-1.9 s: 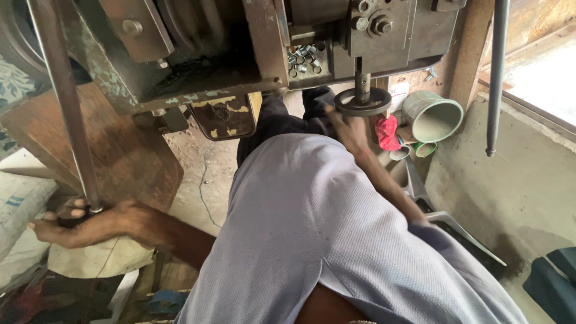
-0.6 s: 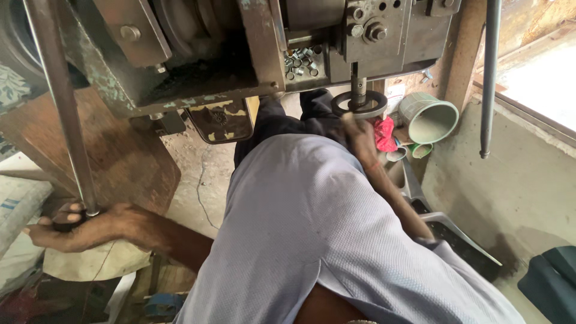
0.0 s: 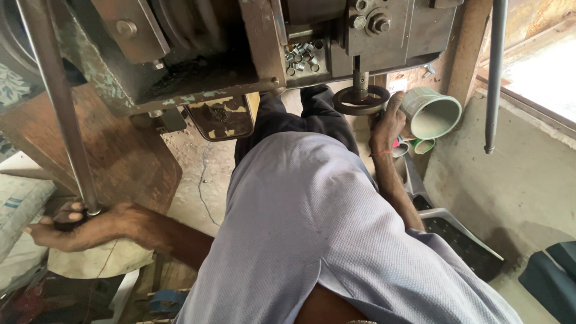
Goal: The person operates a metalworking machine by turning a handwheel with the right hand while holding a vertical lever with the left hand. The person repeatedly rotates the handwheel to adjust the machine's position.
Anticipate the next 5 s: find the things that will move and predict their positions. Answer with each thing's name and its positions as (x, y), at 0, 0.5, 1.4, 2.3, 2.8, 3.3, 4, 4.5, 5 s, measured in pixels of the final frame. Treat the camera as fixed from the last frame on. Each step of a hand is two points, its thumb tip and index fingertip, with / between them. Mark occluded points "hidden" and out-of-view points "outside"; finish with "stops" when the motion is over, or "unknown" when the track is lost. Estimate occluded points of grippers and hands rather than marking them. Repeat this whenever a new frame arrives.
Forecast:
left hand: (34, 235)/(57, 221) (35, 233)/(55, 218) (29, 237)/(50, 217) (37, 233)/(52, 214) (37, 229)/(50, 214) (38, 233)/(50, 220) (35, 233)/(45, 215) (32, 235)/(54, 220) (29, 227)/(55, 220)
right hand: (401, 95)/(373, 107) (375, 112)/(371, 114) (340, 105)/(339, 105) (394, 100)/(368, 116) (364, 128)/(356, 130) (332, 119)/(329, 115) (392, 101)/(370, 97) (404, 95)/(374, 106) (376, 110)/(372, 109)

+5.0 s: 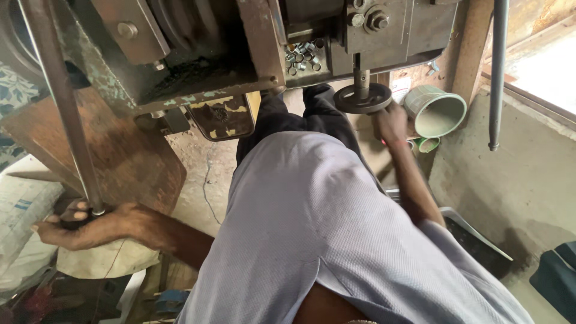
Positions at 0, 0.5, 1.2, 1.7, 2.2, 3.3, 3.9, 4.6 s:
left hand: (38, 229)/(63, 222) (50, 233)/(62, 219) (41, 237)/(60, 219) (45, 238)/(58, 218) (39, 236)/(62, 221) stops
right hand: (378, 108)/(374, 107) (353, 99)/(352, 95) (383, 100)/(366, 118) (407, 97)/(376, 103) (363, 104)/(364, 104) (347, 111)/(342, 119) (402, 93)/(374, 108) (340, 125)/(338, 125)

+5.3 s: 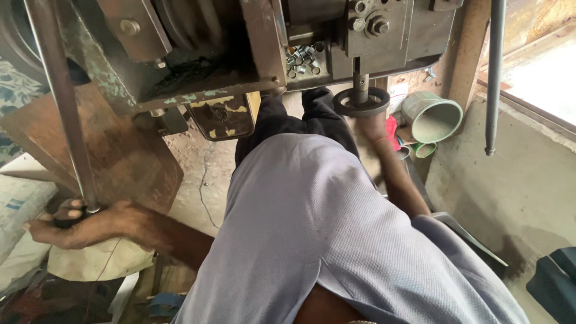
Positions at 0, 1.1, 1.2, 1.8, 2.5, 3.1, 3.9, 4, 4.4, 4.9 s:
right hand: (352, 104)/(348, 99) (347, 107)/(346, 103) (375, 113)/(371, 112) (334, 110)/(339, 109) (399, 98)/(372, 102) (371, 104)/(363, 118) (346, 111)/(347, 104) (338, 116)/(340, 108) (340, 114)/(342, 113) (406, 96)/(376, 100)

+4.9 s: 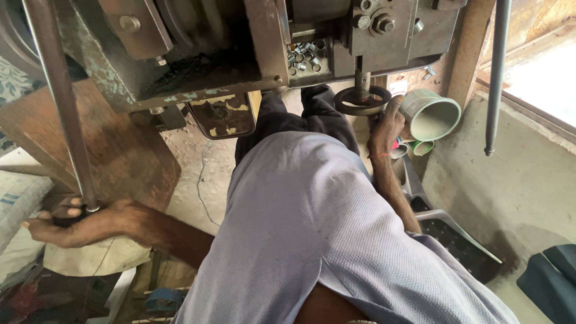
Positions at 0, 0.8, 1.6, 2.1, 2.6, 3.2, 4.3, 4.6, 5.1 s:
black handwheel: (363, 100) (372, 108) (359, 102) (362, 100) (362, 103) (361, 98) stops
long steel lever with black knob: (66, 110) (90, 102) (66, 111) (66, 111) (70, 114) stops
left hand: (33, 233)/(55, 215) (34, 204)/(50, 190) (32, 235)/(42, 216) (41, 235)/(44, 212) (35, 229)/(51, 214) (45, 231)/(53, 217) (36, 236)/(47, 214) (32, 234)/(51, 216) (44, 233)/(50, 216)
right hand: (404, 96)/(374, 100) (358, 136)/(351, 136) (330, 113)/(334, 111) (405, 98)/(375, 97) (341, 105)/(340, 100) (355, 104)/(355, 96) (407, 95)/(377, 103) (330, 109)/(334, 106) (338, 111)/(340, 98)

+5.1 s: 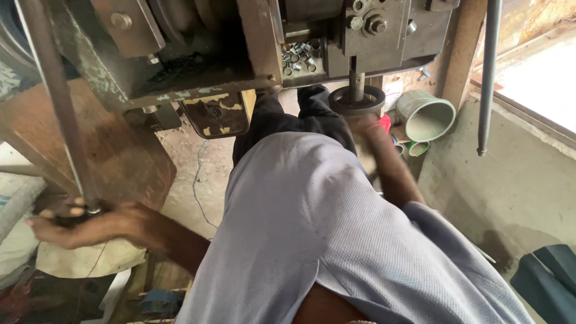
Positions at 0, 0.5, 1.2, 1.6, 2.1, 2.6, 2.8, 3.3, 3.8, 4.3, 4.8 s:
left hand: (38, 230)/(43, 213) (30, 228)/(45, 208) (28, 230)/(42, 212) (26, 230)/(46, 214) (31, 223)/(48, 212) (24, 226)/(47, 211) (27, 230)/(41, 210) (34, 231)/(39, 211) (24, 230)/(42, 212) (43, 224)/(54, 210) (25, 230)/(39, 210)
right hand: (336, 110)/(339, 97) (372, 115)/(368, 115) (401, 98)/(374, 98) (331, 108)/(333, 108) (333, 109)/(325, 101) (367, 119)/(361, 113) (331, 113)/(331, 106) (401, 94)/(371, 102) (338, 105)/(338, 99) (352, 102)/(352, 98) (365, 104)/(365, 102)

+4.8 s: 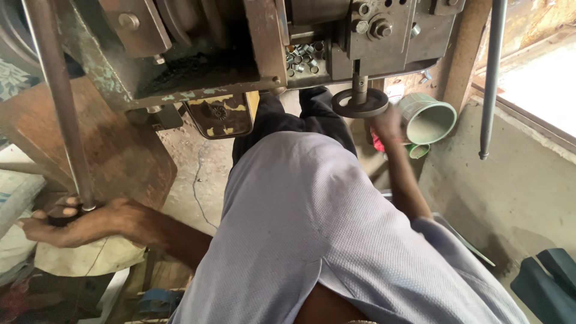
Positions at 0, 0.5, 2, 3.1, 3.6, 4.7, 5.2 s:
left hand: (26, 231)/(39, 211) (28, 231)/(38, 213) (33, 229)/(40, 212) (37, 231)/(31, 217) (27, 230)/(46, 214) (27, 230)/(40, 212) (34, 228)/(27, 212)
right hand: (366, 106)/(366, 103) (399, 98)/(369, 99) (357, 124)/(347, 130) (399, 98)/(373, 99) (331, 111)/(335, 116) (358, 100)/(359, 98) (401, 99)/(372, 103)

